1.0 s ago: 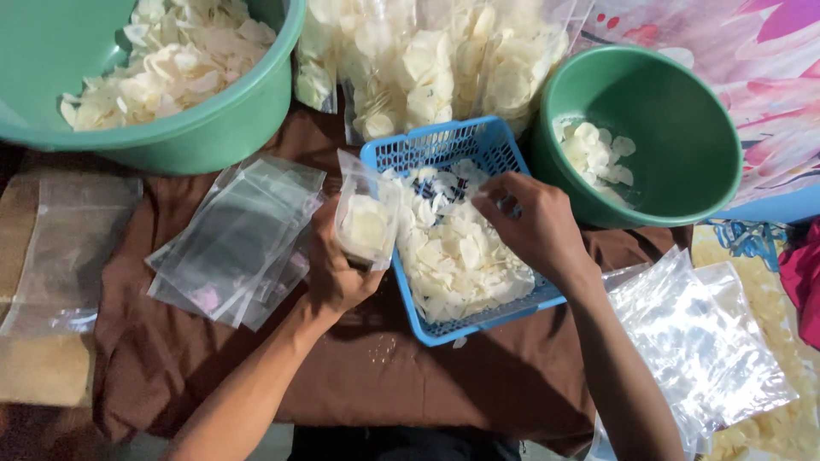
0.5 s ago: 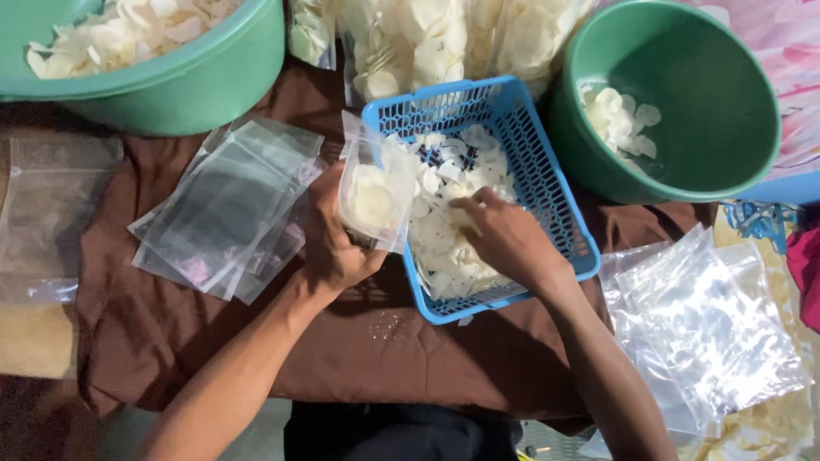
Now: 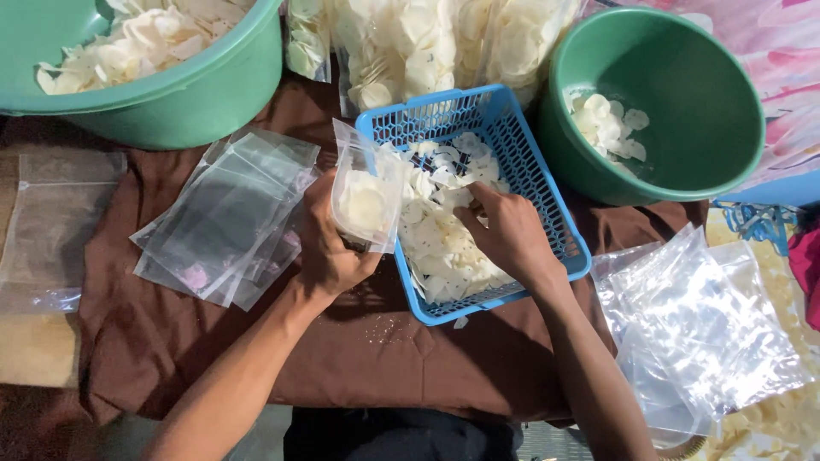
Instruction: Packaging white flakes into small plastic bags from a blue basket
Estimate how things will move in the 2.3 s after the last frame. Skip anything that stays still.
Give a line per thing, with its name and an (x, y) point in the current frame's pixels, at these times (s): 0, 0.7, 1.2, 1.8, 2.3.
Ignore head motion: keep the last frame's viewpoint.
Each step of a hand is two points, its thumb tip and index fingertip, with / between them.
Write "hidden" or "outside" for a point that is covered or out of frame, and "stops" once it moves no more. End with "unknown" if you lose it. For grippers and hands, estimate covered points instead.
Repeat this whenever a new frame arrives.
small clear plastic bag with white flakes: (365, 196) (370, 201) (378, 199) (339, 193) (360, 189)
pinch of white flakes: (460, 199) (464, 164) (484, 139) hidden hidden
left hand: (390, 219)/(346, 175) (396, 233)/(348, 181) (399, 234)/(351, 183) (387, 221)/(315, 170) (390, 221)/(339, 171)
right hand: (463, 214)/(469, 202) (460, 187)/(464, 164) (472, 161)/(485, 139) (469, 156)/(477, 146) (458, 215)/(457, 199)

